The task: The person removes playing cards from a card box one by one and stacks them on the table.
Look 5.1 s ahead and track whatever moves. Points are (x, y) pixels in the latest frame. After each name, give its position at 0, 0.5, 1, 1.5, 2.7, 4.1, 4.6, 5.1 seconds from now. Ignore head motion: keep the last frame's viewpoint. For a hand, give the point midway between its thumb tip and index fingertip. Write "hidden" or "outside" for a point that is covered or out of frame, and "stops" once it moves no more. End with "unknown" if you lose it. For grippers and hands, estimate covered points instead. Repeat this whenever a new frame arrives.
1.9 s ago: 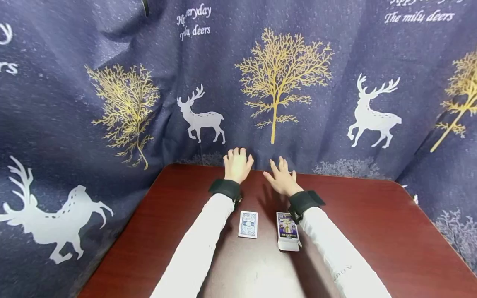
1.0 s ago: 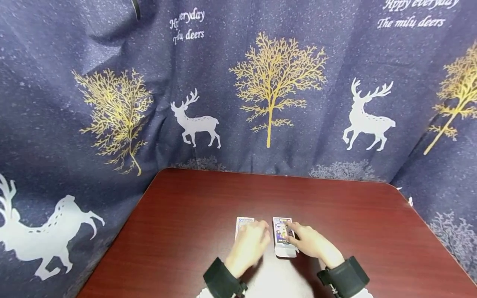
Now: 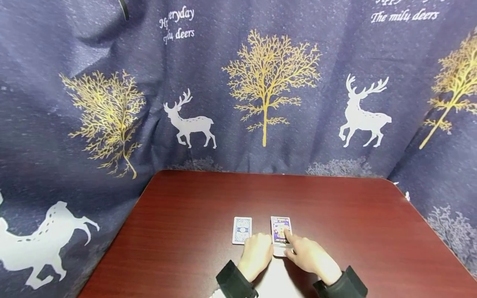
purple playing card box: (281, 233) (280, 242) (279, 244) (282, 232) (281, 231) (289, 225) (287, 227) (283, 228)
blue-backed playing card: hidden hidden hidden hidden (259, 232) (240, 230) (242, 237) (242, 237)
left hand: (269, 248) (268, 247) (260, 244) (265, 238) (255, 237) (241, 214) (247, 213) (263, 231)
right hand: (284, 243) (287, 250) (280, 246) (282, 234) (278, 237) (288, 231) (285, 233) (281, 232)

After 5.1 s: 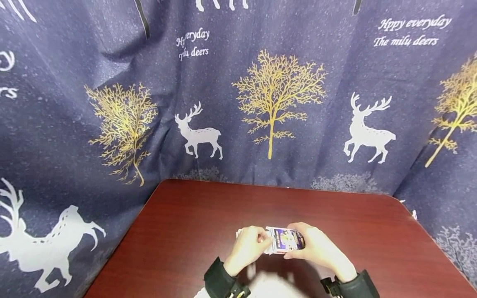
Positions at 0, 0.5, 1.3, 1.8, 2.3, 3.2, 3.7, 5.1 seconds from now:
blue-backed playing card: hidden hidden (263, 236) (242, 232) (244, 242) (252, 249) stops
left hand: (268, 243) (266, 247) (250, 236) (234, 221) (242, 229) (264, 238) (266, 243) (255, 228)

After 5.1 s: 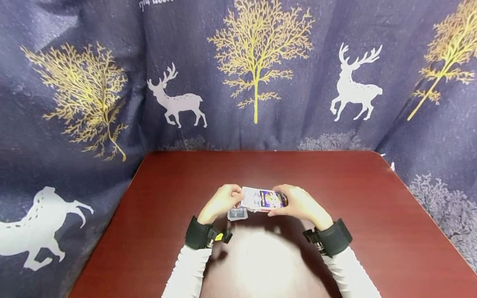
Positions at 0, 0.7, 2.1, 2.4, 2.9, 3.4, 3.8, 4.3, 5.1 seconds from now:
blue-backed playing card: (252, 198) (227, 198) (238, 215) (238, 215) (238, 215) hidden hidden hidden hidden
blue-backed playing card: hidden hidden (253, 200) (248, 200) (229, 206) (235, 210) (236, 217) stops
left hand: (243, 198) (221, 188) (247, 203) (236, 201) (223, 196) (238, 195) (251, 199) (253, 207) (244, 202)

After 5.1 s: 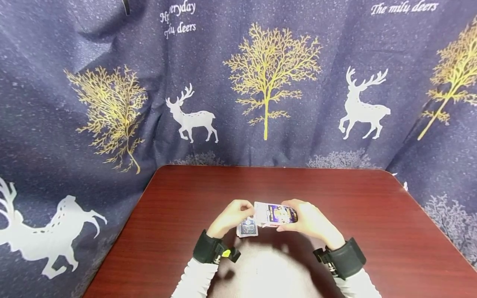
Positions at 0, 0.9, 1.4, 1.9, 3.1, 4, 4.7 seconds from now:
blue-backed playing card: (262, 212) (242, 208) (248, 222) (249, 228) (249, 228) (249, 228) hidden
blue-backed playing card: hidden hidden hidden hidden hidden (241, 209) (252, 231)
left hand: (254, 215) (231, 202) (242, 209) (249, 202) (266, 219) (233, 201) (247, 203)

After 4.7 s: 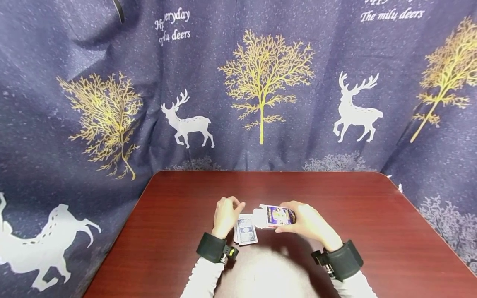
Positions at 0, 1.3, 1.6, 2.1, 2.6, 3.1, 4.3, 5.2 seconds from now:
blue-backed playing card: hidden (262, 216) (255, 213) (241, 225) (245, 228) (245, 233) (245, 233) hidden
blue-backed playing card: hidden hidden hidden hidden hidden hidden (255, 217) (245, 230)
left hand: (244, 208) (256, 220) (240, 215) (236, 213) (241, 216) (245, 209) (242, 211) (242, 215)

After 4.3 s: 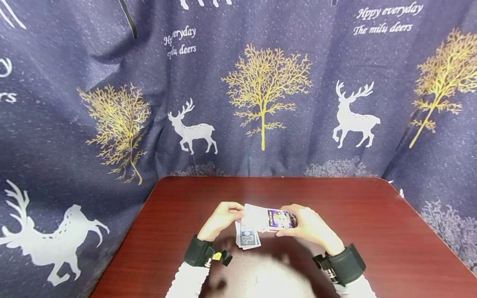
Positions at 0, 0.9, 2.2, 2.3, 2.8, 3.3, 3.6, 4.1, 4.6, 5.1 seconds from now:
blue-backed playing card: (256, 217) (246, 230) (243, 238) stops
blue-backed playing card: hidden hidden hidden hidden hidden hidden (260, 218) (257, 216) (250, 213) (238, 219)
left hand: (244, 213) (244, 217) (257, 220) (257, 221) (262, 224) (260, 224) (253, 220) (242, 210) (238, 211) (229, 209)

